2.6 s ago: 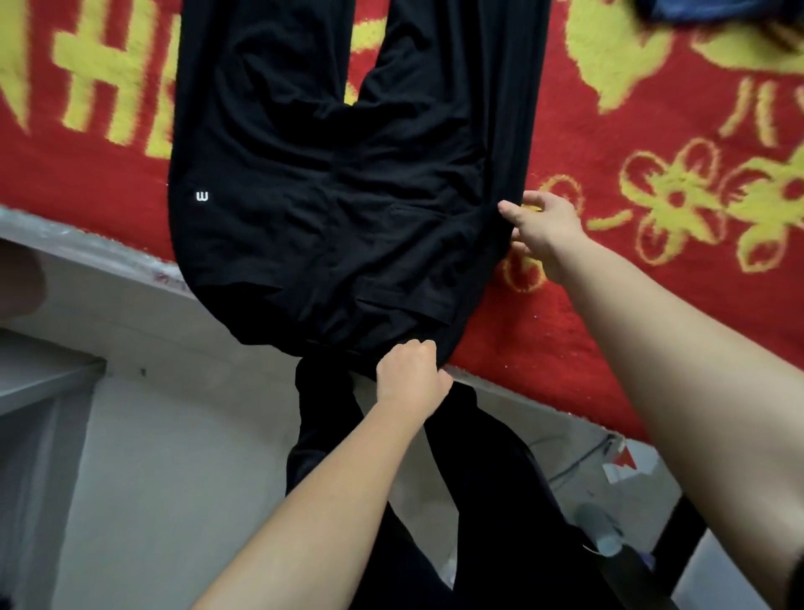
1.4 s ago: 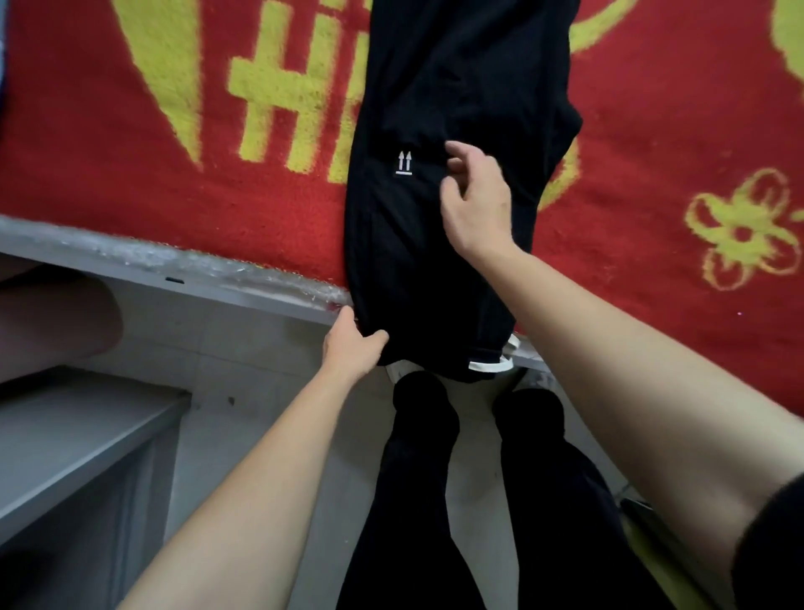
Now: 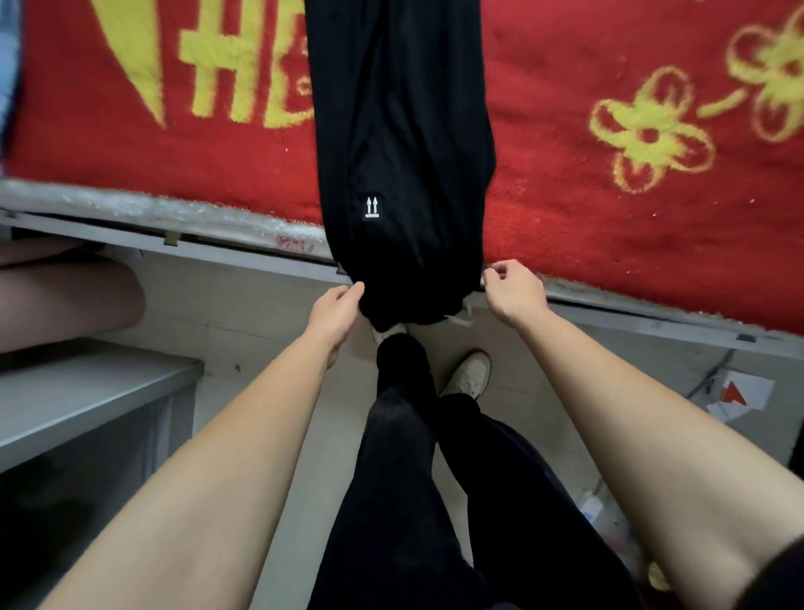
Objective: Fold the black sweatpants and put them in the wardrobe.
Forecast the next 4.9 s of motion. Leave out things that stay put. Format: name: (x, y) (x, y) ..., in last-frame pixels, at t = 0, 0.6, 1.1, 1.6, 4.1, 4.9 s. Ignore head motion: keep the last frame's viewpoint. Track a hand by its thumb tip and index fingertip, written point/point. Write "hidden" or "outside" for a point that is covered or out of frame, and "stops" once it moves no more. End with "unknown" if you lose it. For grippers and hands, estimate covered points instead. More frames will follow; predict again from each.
black sweatpants with white drawstring: (402, 132) (391, 35) outside outside hidden (392, 59)
left hand: (362, 283)/(367, 291) (371, 78)/(342, 75) (338, 53)/(336, 47) outside unknown
right hand: (491, 269)/(491, 269) (456, 53)/(455, 31) outside outside unknown

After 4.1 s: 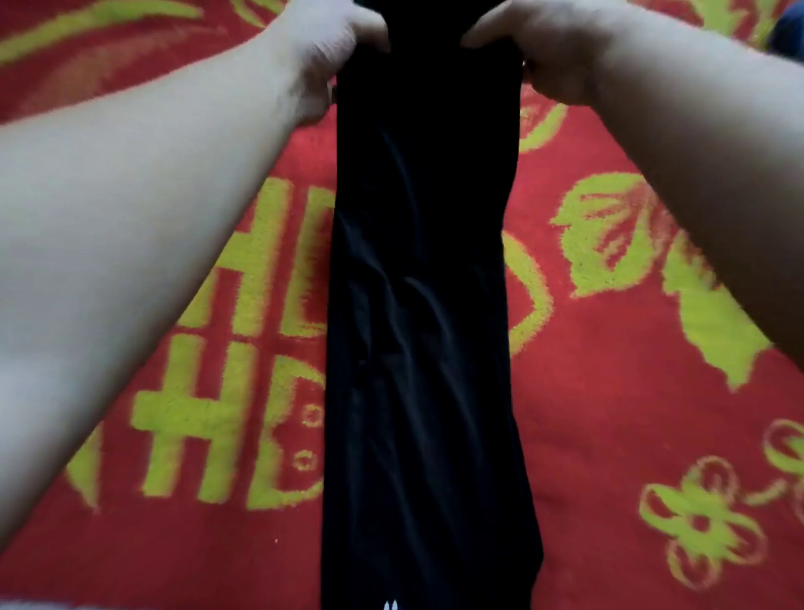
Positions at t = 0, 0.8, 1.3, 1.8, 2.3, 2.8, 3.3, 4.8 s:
black sweatpants with white drawstring: hidden (423, 465) (427, 459) (427, 399) (445, 497) (432, 530) (431, 530) (436, 548)

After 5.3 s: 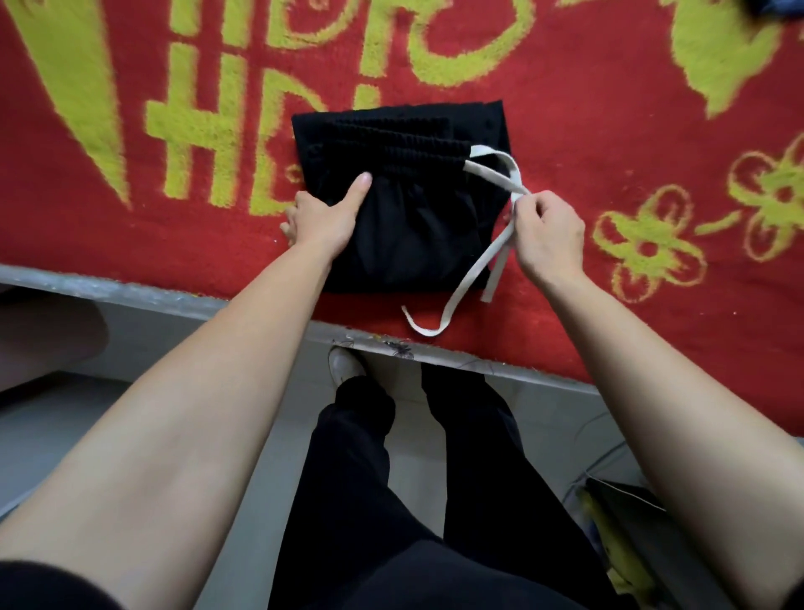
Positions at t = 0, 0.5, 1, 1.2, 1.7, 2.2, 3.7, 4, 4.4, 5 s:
black sweatpants with white drawstring: (402, 201) (383, 215) (406, 201) (404, 199) (399, 203) (194, 141) hidden hidden hidden hidden
left hand: (365, 172)/(304, 197) (348, 194)/(343, 204) (328, 183)/(339, 203) (341, 175)/(340, 202) (338, 201)/(340, 189) unknown
right hand: (527, 199)/(516, 223) (411, 107)/(372, 95) (449, 202)/(471, 219) (444, 192)/(490, 183) (447, 217)/(456, 194) unknown

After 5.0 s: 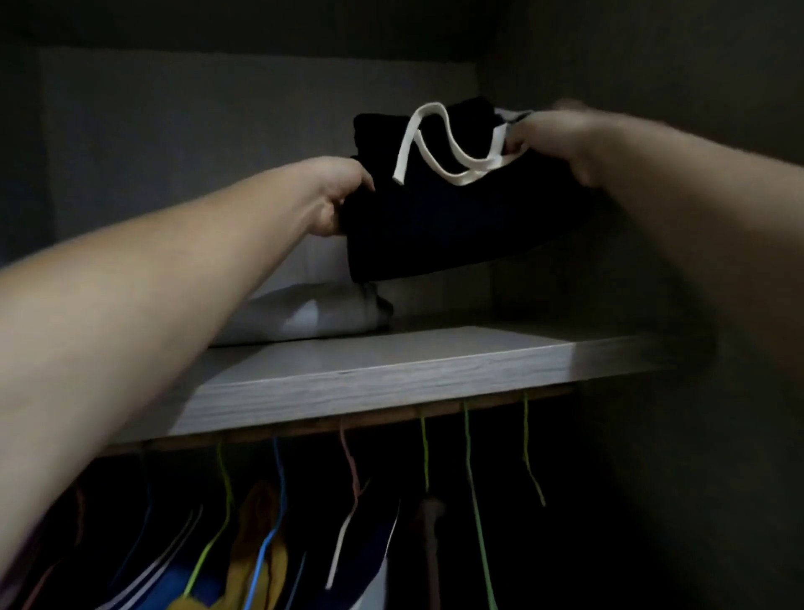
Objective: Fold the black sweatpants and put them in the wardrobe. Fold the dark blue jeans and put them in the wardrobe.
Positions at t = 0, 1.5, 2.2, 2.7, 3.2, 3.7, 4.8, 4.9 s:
black sweatpants with white drawstring: (452, 195) (459, 303) (459, 303) hidden hidden hidden hidden hidden
left hand: (370, 197)/(382, 196) (298, 281)/(285, 224) unknown
right hand: (504, 145)/(494, 132) (486, 253)/(517, 192) unknown

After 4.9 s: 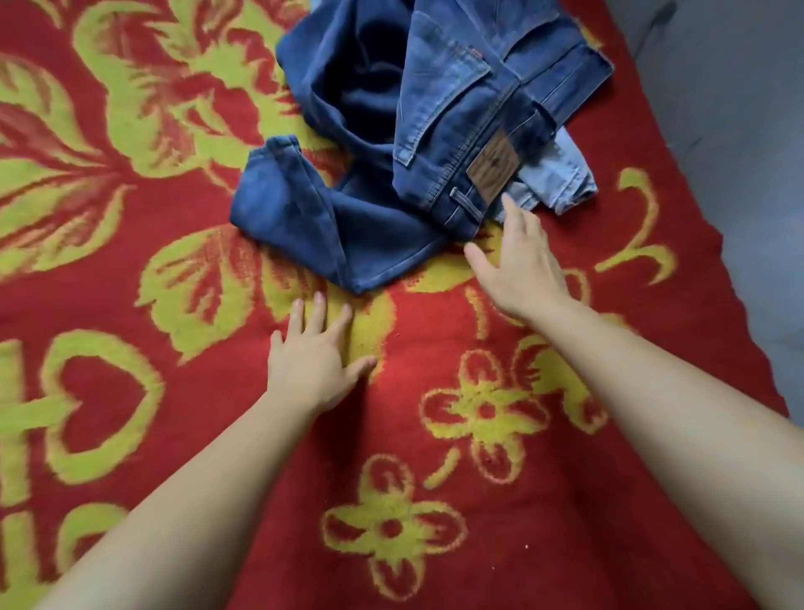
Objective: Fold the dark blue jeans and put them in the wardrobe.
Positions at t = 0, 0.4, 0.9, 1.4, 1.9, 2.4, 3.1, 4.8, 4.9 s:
dark blue jeans: (408, 126) (396, 132) (425, 186) (450, 319) (341, 420) (347, 432) outside hidden hidden
left hand: (375, 352)/(347, 299) (374, 351)/(346, 297) (329, 311)/(327, 310) (401, 367)/(381, 371) (213, 544)/(170, 507) (451, 453)/(496, 407) outside unknown
right hand: (470, 243)/(508, 194) (454, 206)/(457, 223) (469, 339)/(489, 337) (466, 561)/(473, 517) (404, 585)/(405, 602) outside outside unknown

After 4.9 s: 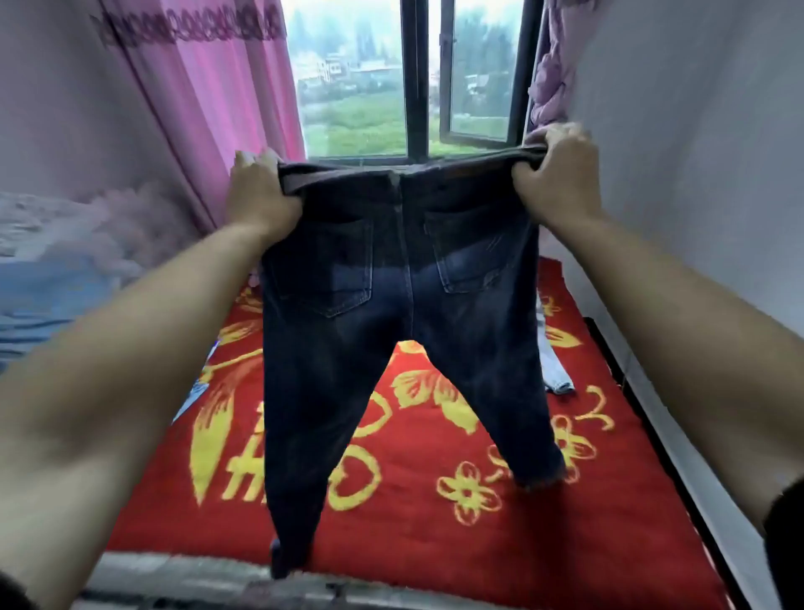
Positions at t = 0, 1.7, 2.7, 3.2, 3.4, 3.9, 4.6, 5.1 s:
dark blue jeans: (404, 314) (379, 176) (379, 444) (378, 490) (378, 497) (377, 502) (379, 499) (388, 498)
left hand: (293, 198)/(278, 181) (283, 133)/(293, 123) (286, 550)/(296, 547) outside/(304, 606) outside/(308, 602) (348, 587)/(355, 546) (385, 549)/(379, 520) (396, 560)/(385, 502)
right hand: (527, 165)/(527, 148) (440, 98)/(437, 81) (457, 557)/(451, 542) outside outside (443, 573)/(452, 545) (449, 499)/(451, 515) (465, 500)/(474, 520)

